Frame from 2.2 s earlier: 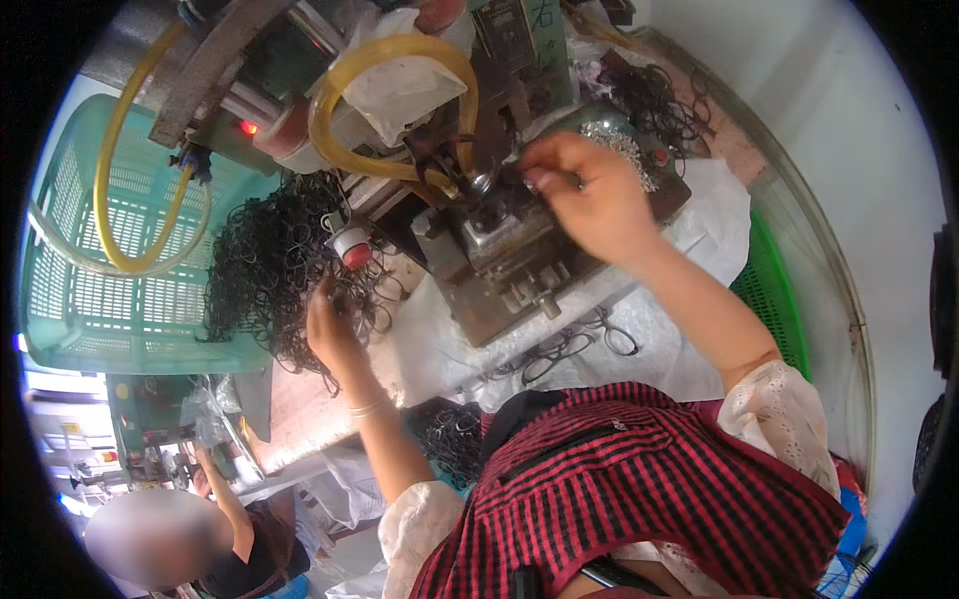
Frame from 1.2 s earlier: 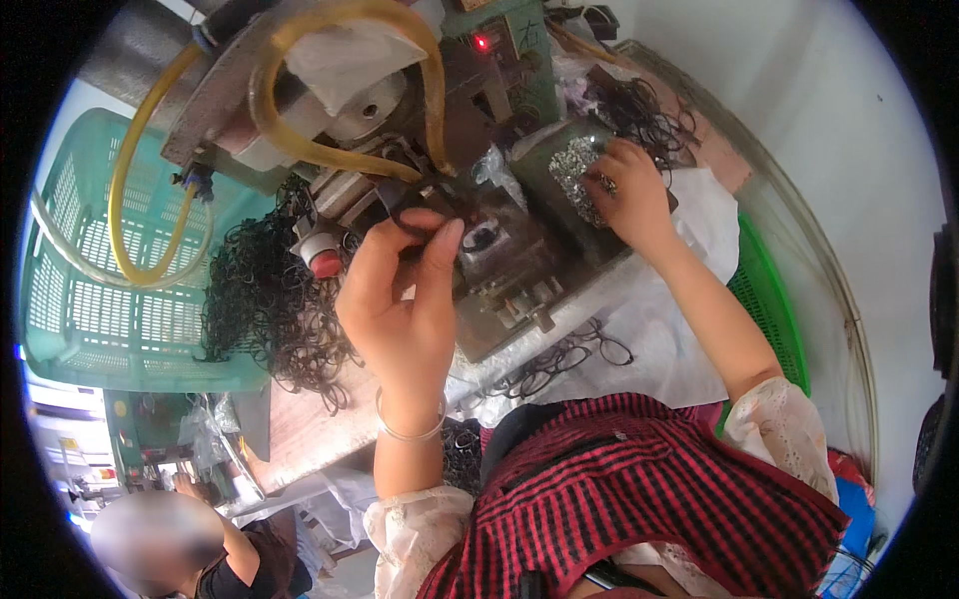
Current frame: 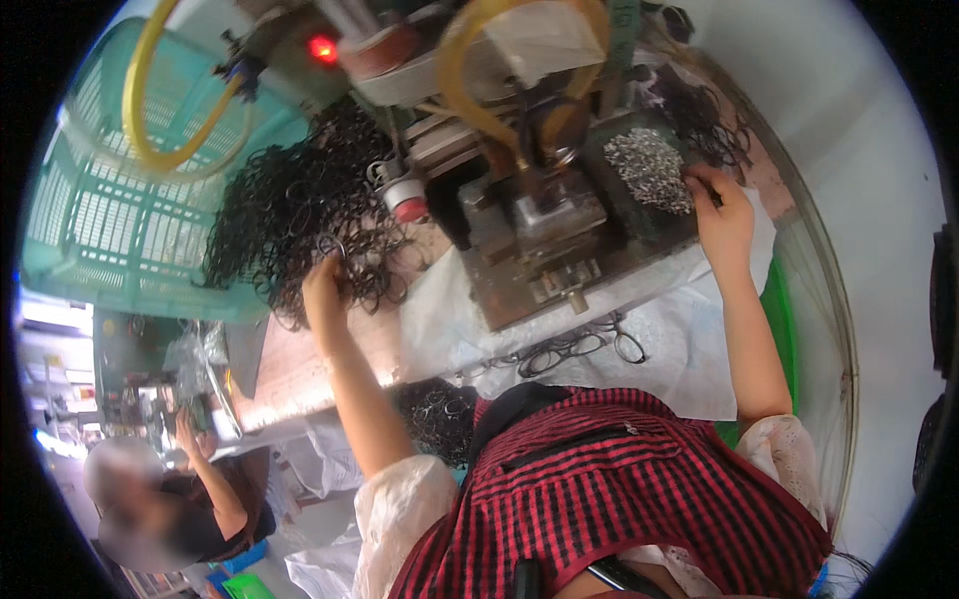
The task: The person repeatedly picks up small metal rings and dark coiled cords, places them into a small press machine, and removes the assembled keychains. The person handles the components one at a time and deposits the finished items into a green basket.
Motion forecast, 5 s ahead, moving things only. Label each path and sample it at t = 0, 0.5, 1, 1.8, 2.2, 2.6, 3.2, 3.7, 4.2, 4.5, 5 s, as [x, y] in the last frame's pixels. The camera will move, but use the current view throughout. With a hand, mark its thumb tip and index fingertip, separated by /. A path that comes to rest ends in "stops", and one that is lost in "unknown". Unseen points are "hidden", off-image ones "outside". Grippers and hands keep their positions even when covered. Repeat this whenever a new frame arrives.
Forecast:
dark eyeglass frame: [554, 153] [518, 146] hidden hidden hidden hidden hidden hidden hidden hidden hidden
dark eyeglass frame: hidden [373, 261] [355, 271] [548, 156] [548, 156] [548, 156] hidden hidden hidden hidden hidden
dark eyeglass frame: hidden hidden hidden hidden hidden [289, 279] [338, 223] [472, 190] [552, 145] [547, 154] [547, 154]
left hand: [331, 254]/[341, 262] [354, 252]/[350, 257] [351, 278]/[332, 268] [476, 249]/[464, 239] [299, 201]/[293, 207] [274, 242]/[292, 245] [307, 255]/[294, 236] [495, 224]/[468, 210] [546, 172]/[522, 164] [311, 287]/[303, 281] [355, 278]/[362, 270]
right hand: [688, 181]/[687, 168] [559, 187]/[565, 146] [611, 196]/[604, 156] [674, 163]/[674, 151] [664, 165]/[658, 153] [688, 211]/[685, 195] [549, 185]/[553, 131] [647, 174]/[651, 162] [659, 151]/[665, 144] [686, 180]/[685, 167] [697, 196]/[696, 183]

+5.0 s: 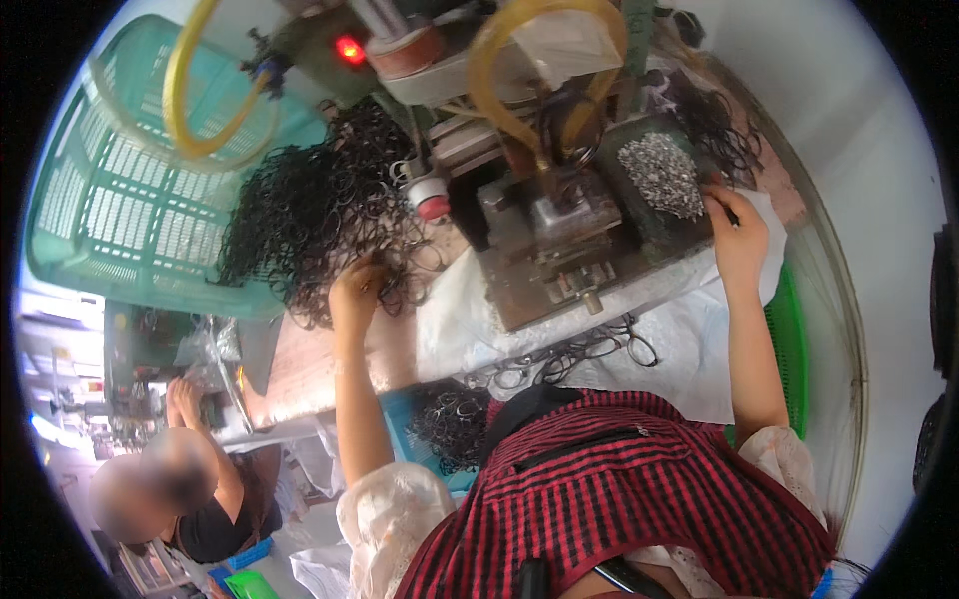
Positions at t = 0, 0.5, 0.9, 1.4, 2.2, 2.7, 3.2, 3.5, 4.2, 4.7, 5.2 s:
tortoiseshell eyeglass frame: hidden hidden [348, 292] [337, 259] [387, 243] [403, 189] [547, 145] [560, 138] [560, 148] [560, 148] hidden
left hand: [373, 277]/[381, 269] [332, 292]/[338, 280] [336, 281]/[337, 279] [274, 290]/[256, 260] [353, 245]/[341, 219] [375, 201]/[358, 190] [545, 174]/[529, 166] [558, 172]/[541, 159] [601, 313]/[598, 335] [387, 276]/[402, 272] [345, 224]/[315, 203]
right hand: [711, 201]/[710, 188] [601, 183]/[601, 150] [579, 191]/[585, 149] [564, 186]/[561, 149] [654, 166]/[655, 156] [566, 199]/[553, 184] [666, 175]/[666, 161] [675, 155]/[675, 146] [709, 170]/[707, 159] [612, 185]/[611, 147] [565, 193]/[570, 138]

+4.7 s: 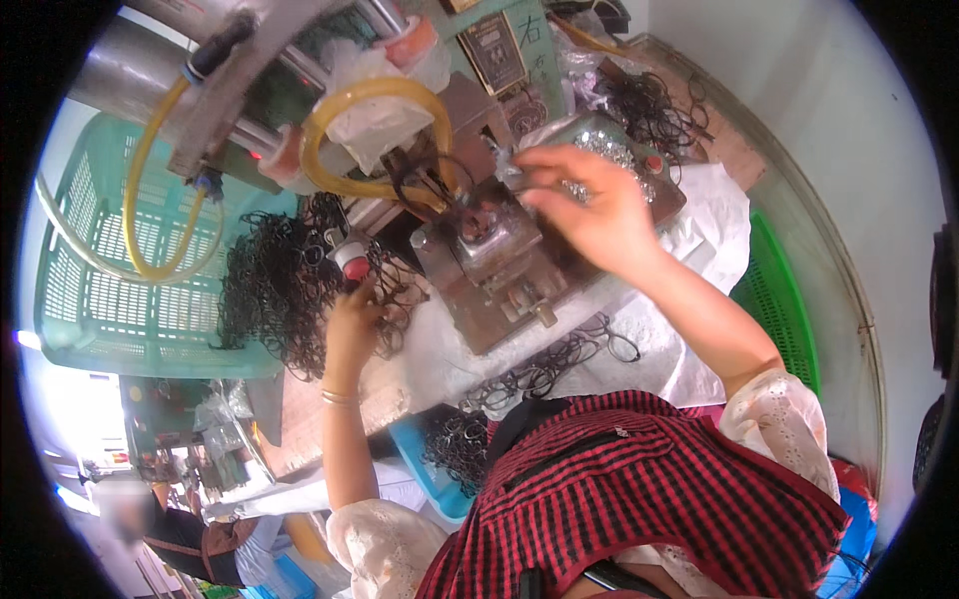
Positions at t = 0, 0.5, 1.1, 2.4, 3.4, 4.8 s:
dark eyeglass frame: hidden [308, 273] [456, 196] [503, 173] [536, 402] hidden
dark eyeglass frame: hidden hidden hidden hidden [361, 314] [498, 175]
left hand: [367, 319]/[381, 312] [293, 290]/[269, 277] [449, 218]/[434, 213] [384, 296]/[376, 281] [359, 300]/[338, 286] [359, 270]/[359, 260]
right hand: [536, 200]/[528, 163] [486, 220]/[484, 166] [615, 178]/[620, 169] [627, 203]/[625, 190] [555, 202]/[544, 167] [627, 172]/[625, 160]

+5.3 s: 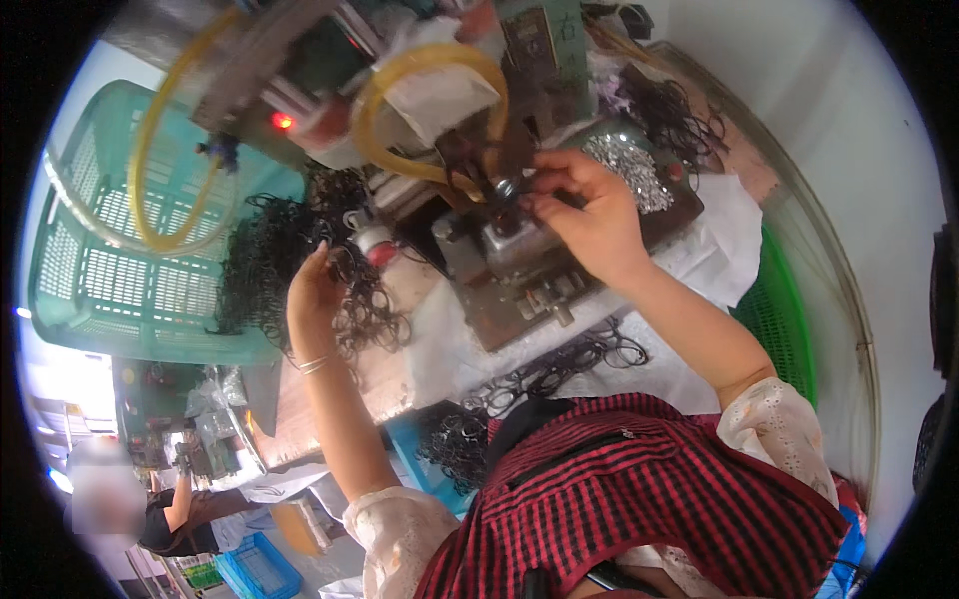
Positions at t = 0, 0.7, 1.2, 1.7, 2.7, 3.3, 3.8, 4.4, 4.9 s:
dark eyeglass frame: [339, 273] [300, 321] [326, 231] [466, 215] [561, 150] [520, 158] [465, 173] hidden hidden
dark eyeglass frame: hidden hidden hidden hidden [374, 248] [376, 277] [317, 296] [455, 222] [501, 193]
left hand: [320, 239]/[326, 240] [261, 335]/[254, 311] [316, 228]/[291, 235] [475, 224]/[447, 220] [390, 271]/[393, 270] [367, 276]/[353, 266] [327, 294]/[313, 285] [462, 238]/[435, 240] [502, 220]/[477, 208]
right hand: [537, 203]/[534, 165] [517, 214]/[520, 182] [506, 220]/[514, 166] [635, 185]/[637, 166] [615, 156]/[601, 143] [675, 204]/[671, 190] [521, 210]/[521, 181] [634, 186]/[635, 169] [636, 155]/[636, 143]

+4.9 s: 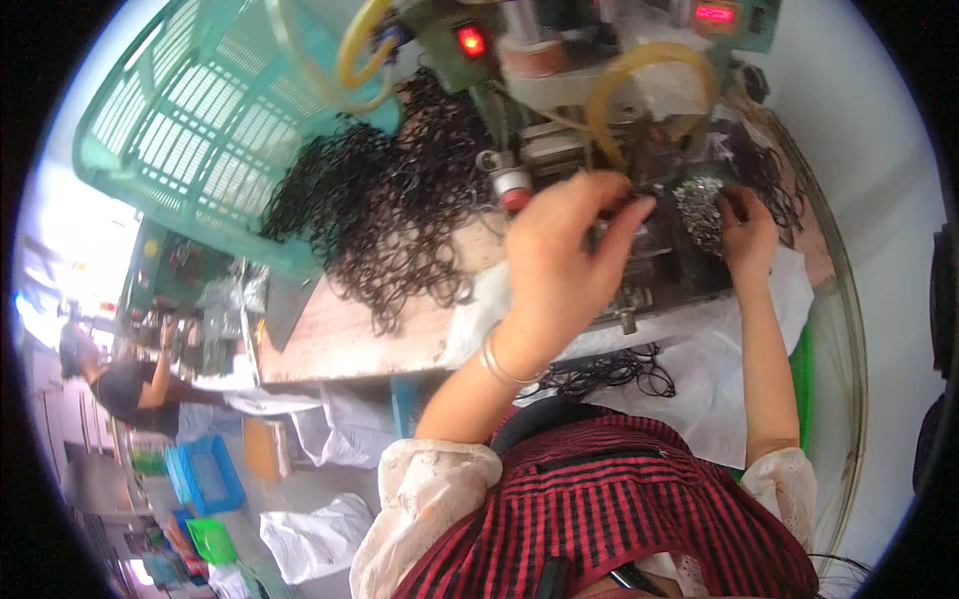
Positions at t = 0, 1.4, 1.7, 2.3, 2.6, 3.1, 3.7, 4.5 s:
dark eyeglass frame: [637, 192] [580, 182] [582, 281] hidden hidden hidden hidden hidden
dark eyeglass frame: hidden [417, 217] [464, 243] [640, 175] [646, 176] [646, 176] [639, 172] hidden
tortoiseshell eyeglass frame: hidden hidden hidden hidden hidden hidden [461, 235] [445, 329]
left hand: [628, 216]/[613, 197] [408, 214]/[403, 201] [427, 242]/[412, 210] [632, 198]/[616, 187] [474, 264]/[459, 245] [423, 220]/[421, 217] [447, 232]/[440, 227] [430, 329]/[396, 272]
right hand: [725, 204]/[727, 193] [631, 216]/[640, 173] [651, 237]/[656, 192] [720, 211]/[726, 202] [729, 227]/[732, 215] [728, 233]/[728, 223] [633, 220]/[643, 185] [704, 219]/[707, 206]

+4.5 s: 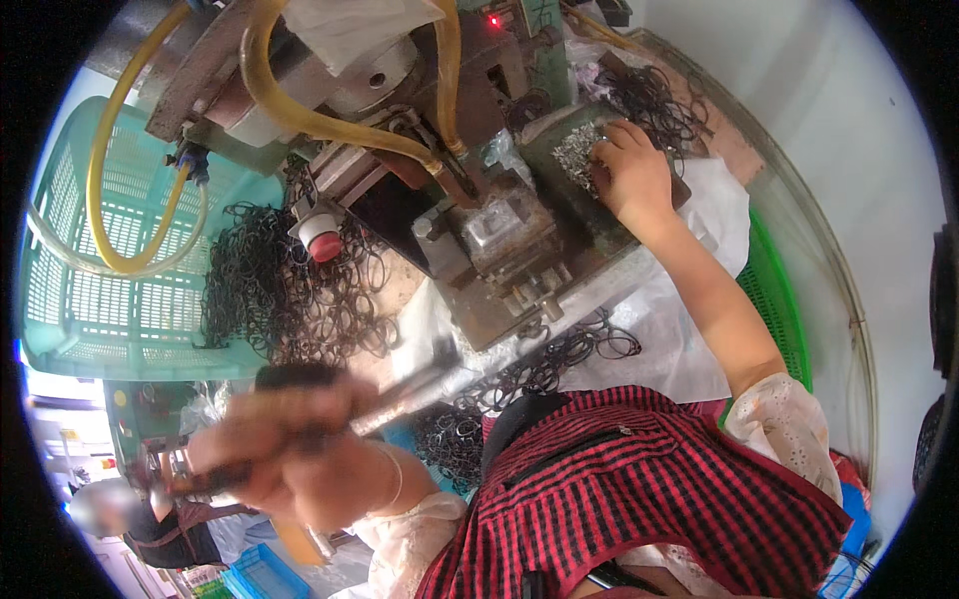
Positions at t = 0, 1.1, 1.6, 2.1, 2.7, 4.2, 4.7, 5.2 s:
tortoiseshell eyeglass frame: [307, 431] [317, 234] [306, 273] [304, 223] [309, 239] [442, 240] [447, 179] [454, 168]
left hand: [298, 434]/[243, 402] [298, 245]/[278, 236] [277, 298]/[264, 279] [297, 253]/[277, 238] [288, 263]/[269, 249] [414, 256]/[398, 261] [462, 211]/[446, 198] [469, 214]/[453, 208]
right hand: [601, 166]/[598, 152] [507, 211]/[500, 188] [477, 214]/[481, 200] [602, 158]/[607, 147] [484, 222]/[490, 205] [453, 222]/[464, 189] [536, 143]/[540, 130] [593, 157]/[592, 144]

